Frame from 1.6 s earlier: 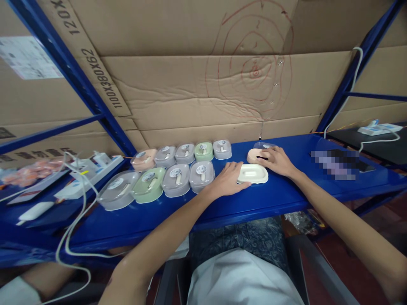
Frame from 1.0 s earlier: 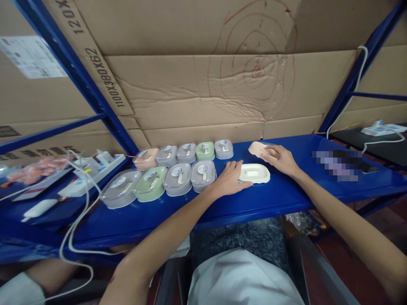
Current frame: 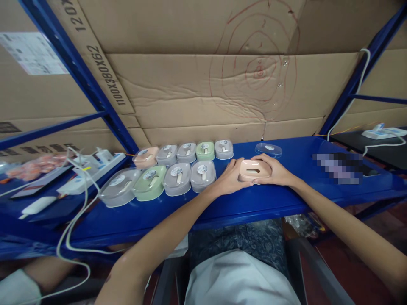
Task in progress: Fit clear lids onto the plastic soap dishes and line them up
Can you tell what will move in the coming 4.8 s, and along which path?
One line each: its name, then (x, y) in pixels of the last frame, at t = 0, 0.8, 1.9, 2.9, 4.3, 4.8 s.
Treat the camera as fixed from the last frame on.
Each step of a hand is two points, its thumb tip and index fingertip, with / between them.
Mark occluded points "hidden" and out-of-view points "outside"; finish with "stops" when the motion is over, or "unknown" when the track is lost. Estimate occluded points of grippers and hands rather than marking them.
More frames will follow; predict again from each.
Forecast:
peach soap dish: (255, 170) (255, 172) (253, 172) (253, 170) (232, 170) (224, 169)
clear plastic lid: (268, 149) (267, 149) (254, 166) (253, 165) (233, 164) (235, 164)
left hand: (253, 185)/(246, 159) (252, 184)/(244, 160) (252, 183)/(238, 154) (250, 182)/(241, 157) unknown
right hand: (253, 182)/(251, 161) (265, 153)/(265, 142) (256, 174)/(248, 159) (254, 176)/(248, 161) (228, 181)/(238, 161) (208, 188)/(217, 154)

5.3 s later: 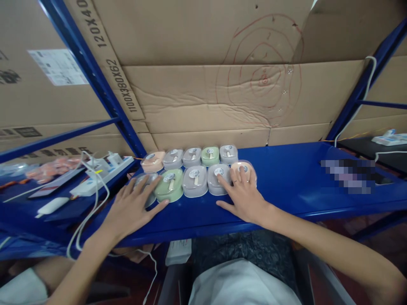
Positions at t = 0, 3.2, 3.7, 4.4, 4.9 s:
peach soap dish: (244, 175) hidden hidden (315, 146) (315, 146)
clear plastic lid: (244, 169) hidden hidden (315, 143) (315, 143)
gray lidded soap dish: (144, 188) (248, 152) stops
green lidded soap dish: (169, 186) (269, 151) stops
gray lidded soap dish: (195, 181) hidden (284, 149) stops
gray lidded soap dish: (219, 179) hidden hidden (299, 148) (299, 148)
gray soap dish: (229, 155) (229, 155) (229, 155) (228, 156) (235, 167)
clear plastic lid: (229, 151) (229, 151) (229, 151) (228, 152) (235, 163)
left hand: (168, 199)/(162, 177) (270, 156)/(264, 144) (271, 155)/(263, 144) (223, 147)/(222, 145) (221, 163)/(223, 157)

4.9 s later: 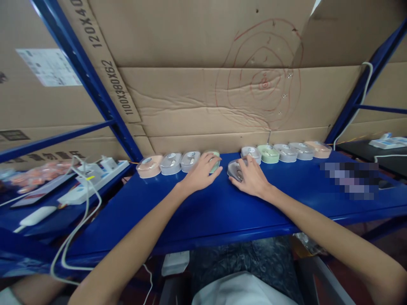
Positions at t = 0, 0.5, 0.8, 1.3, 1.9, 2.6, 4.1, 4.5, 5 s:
gray soap dish: (236, 171) (232, 182) (232, 182) (236, 188) (226, 190) (232, 189) (286, 180) (285, 184) (286, 183)
clear plastic lid: (236, 167) (232, 179) (232, 179) (235, 180) (242, 168) hidden (243, 173) stops
left hand: (221, 167)/(223, 161) (218, 172)/(221, 161) (218, 167)/(221, 159) (236, 200)/(234, 162) (223, 209)/(228, 182) (227, 207)/(230, 184) (225, 208)/(227, 183) (222, 206)/(224, 183) (222, 204)/(223, 183)
right hand: (229, 177)/(235, 164) (234, 196)/(223, 174) (234, 195)/(223, 173) (238, 190)/(225, 174) (243, 179)/(235, 164) (232, 195)/(223, 174) (285, 187)/(279, 174) (286, 196)/(278, 173) (288, 194)/(283, 172)

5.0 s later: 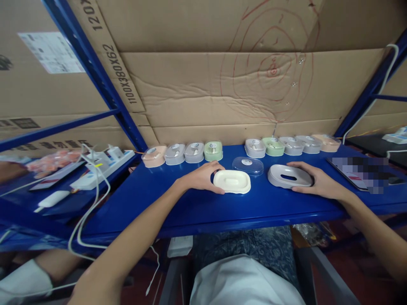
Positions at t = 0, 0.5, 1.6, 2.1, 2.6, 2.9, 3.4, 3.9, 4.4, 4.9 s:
gray soap dish: (290, 177) (251, 171) (233, 180) (233, 182) (233, 183) (233, 184) (234, 183) stops
clear plastic lid: (248, 166) (248, 166) (248, 166) (248, 166) (248, 166) (248, 166) (246, 164) (242, 163) (235, 178) (236, 178)
white soap dish base tray: (232, 181) (233, 183) (233, 191) hidden hidden hidden (234, 183) (236, 182) hidden hidden
left hand: (225, 195)/(226, 175) (227, 197)/(228, 173) (227, 196)/(233, 167) (228, 198)/(235, 171) (228, 199)/(235, 173) (228, 198)/(234, 174) (229, 198)/(234, 174) (230, 197)/(231, 169) stops
right hand: (291, 187)/(287, 165) (252, 181)/(249, 164) (233, 191)/(230, 176) (234, 193)/(230, 178) (234, 196)/(231, 179) (238, 190)/(231, 175) (247, 172)/(243, 163) (246, 174)/(241, 158) (238, 191)/(230, 173) (238, 190)/(230, 173)

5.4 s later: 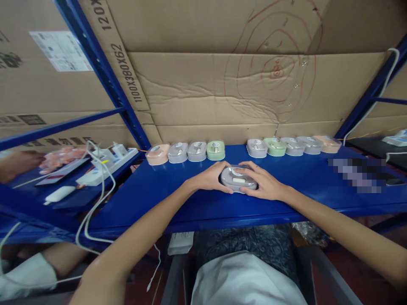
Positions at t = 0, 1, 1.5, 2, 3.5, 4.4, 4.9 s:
gray soap dish: (239, 181) (239, 180) (239, 172) (240, 158) (239, 148) stops
clear plastic lid: (239, 176) (239, 175) (239, 168) (240, 154) (239, 145) stops
green soap dish: (216, 151) (216, 151) (216, 151) (216, 151) (217, 158) (238, 178) (240, 181)
clear plastic lid: (216, 147) (216, 147) (216, 147) (216, 147) (217, 152) (237, 174) (241, 172)
left hand: (233, 195)/(233, 171) (233, 195)/(237, 165) (232, 184)/(231, 154) (231, 177)/(228, 153) (206, 145)/(207, 148) (236, 194)/(237, 166) (237, 194)/(234, 154)
right hand: (241, 191)/(233, 172) (243, 194)/(237, 169) (242, 184)/(241, 163) (240, 168)/(245, 153) (218, 174)/(215, 156) (237, 191)/(229, 167) (239, 183)/(233, 161)

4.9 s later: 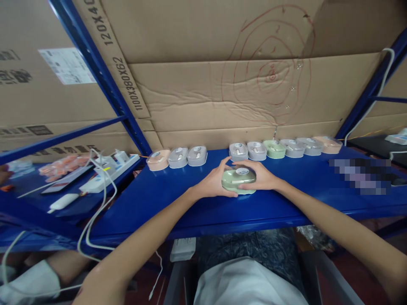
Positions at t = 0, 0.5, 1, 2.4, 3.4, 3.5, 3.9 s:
green soap dish: (238, 185) (229, 179) (228, 179) (232, 170) (240, 153) (240, 154) (233, 162)
clear plastic lid: (239, 175) (260, 167) (258, 170) hidden (258, 172) stops
white soap dish base tray: hidden (227, 179) (227, 179) (235, 184) (230, 179) stops
left hand: (237, 198)/(233, 157) (226, 197)/(229, 173) (227, 195)/(230, 173) (229, 194)/(228, 158) (228, 191)/(224, 160) (227, 191)/(224, 160) (225, 180)/(221, 153)
right hand: (238, 186)/(232, 164) (263, 177)/(254, 160) (256, 182)/(247, 158) (233, 173)/(233, 160) (244, 141)/(241, 149) (244, 142)/(240, 150) (235, 160)/(236, 159)

